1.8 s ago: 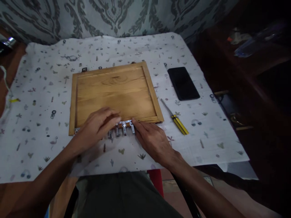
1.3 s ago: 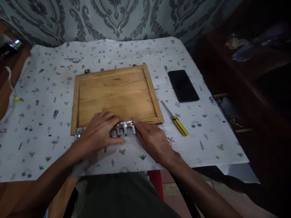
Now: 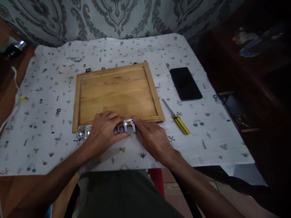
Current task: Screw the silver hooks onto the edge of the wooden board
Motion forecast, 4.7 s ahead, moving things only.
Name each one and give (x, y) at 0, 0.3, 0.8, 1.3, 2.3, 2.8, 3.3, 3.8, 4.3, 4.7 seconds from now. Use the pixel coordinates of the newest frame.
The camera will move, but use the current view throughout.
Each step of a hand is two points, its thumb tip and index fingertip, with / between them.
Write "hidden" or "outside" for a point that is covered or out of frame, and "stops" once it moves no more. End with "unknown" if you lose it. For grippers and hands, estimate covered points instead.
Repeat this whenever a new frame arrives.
left hand: (130, 133)/(123, 124) (131, 134)/(122, 125) (117, 123)/(118, 119) (130, 136)/(126, 121) (134, 131)/(131, 121) (135, 131)/(131, 122) (136, 132)/(132, 121) stops
right hand: (140, 128)/(132, 118) (140, 128)/(132, 119) (139, 128)/(132, 119) (139, 128)/(132, 119) (139, 127)/(132, 120) (144, 126)/(137, 116) stops

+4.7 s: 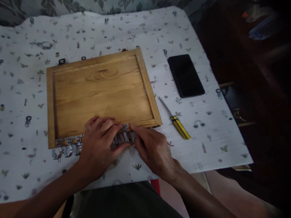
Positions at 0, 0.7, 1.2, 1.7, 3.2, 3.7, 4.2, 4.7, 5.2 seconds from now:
silver hook rail: (92, 138) (91, 138) (91, 138) (91, 138) hidden (109, 130) (107, 134) (100, 135) (96, 136)
right hand: (137, 132)/(128, 126) (136, 133)/(127, 125) (136, 133)/(127, 126) (136, 132)/(127, 121) (40, 49)/(44, 44) (48, 52)/(52, 46) (47, 52)/(48, 45) (55, 54)/(57, 48) (42, 53)/(45, 47)

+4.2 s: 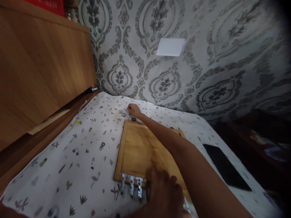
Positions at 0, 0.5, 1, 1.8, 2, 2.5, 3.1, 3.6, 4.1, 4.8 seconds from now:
silver hook rail: (153, 190) (150, 188) (147, 187) stops
small screw: hidden hidden hidden (192, 190) (186, 192) (180, 189) (180, 189) (180, 190) (181, 190) hidden
left hand: (193, 214)/(179, 194) (190, 212)/(177, 189) unknown
right hand: (125, 109)/(126, 106) (129, 112)/(130, 109) (123, 109)/(124, 106) (192, 190)/(190, 187) (187, 193)/(186, 192) (182, 191)/(178, 187) (184, 195)/(178, 192) (185, 197)/(175, 193) (187, 200)/(177, 193) (213, 200)/(208, 193)

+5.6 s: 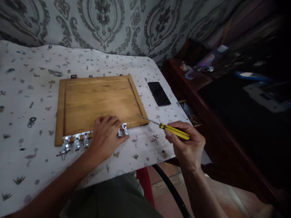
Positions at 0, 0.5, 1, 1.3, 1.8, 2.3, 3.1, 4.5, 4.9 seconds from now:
yellow-handled screwdriver: (167, 128) (153, 131) (151, 131) (149, 130) (149, 126) (144, 129) (146, 126) (137, 118) (141, 113)
right hand: (163, 129)/(168, 126) (152, 129)/(154, 130) (150, 129)/(152, 131) (146, 129)/(148, 130) (145, 126)/(150, 127) (141, 128)/(144, 130) (143, 124)/(147, 127) (137, 115)/(137, 114) (131, 113)/(138, 112)

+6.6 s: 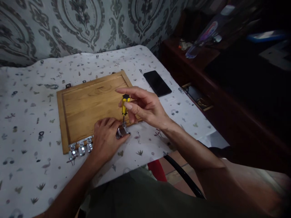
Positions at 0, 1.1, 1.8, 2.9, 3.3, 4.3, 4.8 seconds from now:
silver hook rail: (98, 139) (98, 139) (99, 140) (100, 140) (105, 137) (110, 135) (108, 135)
yellow-handled screwdriver: (125, 109) (127, 112) (159, 121) (152, 119) (148, 119) stops
left hand: (127, 132)/(122, 127) (127, 132)/(122, 127) (126, 132)/(123, 127) (130, 135)/(123, 128) (133, 134)/(127, 125) (138, 134)/(128, 123) (134, 134)/(126, 123)
right hand: (122, 107)/(117, 96) (126, 110)/(127, 103) (150, 111)/(150, 107) (129, 107)/(127, 110) (77, 91)/(75, 93) (51, 91)/(52, 87) (48, 89)/(49, 85)

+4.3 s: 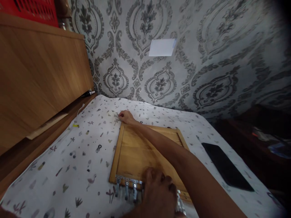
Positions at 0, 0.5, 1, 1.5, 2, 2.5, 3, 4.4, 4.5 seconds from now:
silver hook rail: (147, 191) (148, 190) (148, 191) (145, 191) (141, 189) (141, 189) (141, 190) stops
small screw: hidden hidden hidden (151, 134) (191, 202) (180, 197) (178, 194) stops
left hand: outside/(174, 192) outside/(174, 191) outside/(174, 191) (184, 214)/(174, 195) (178, 209)/(171, 196) (178, 209)/(172, 196) (180, 210)/(172, 195) (180, 211)/(173, 197) (180, 211)/(173, 198)

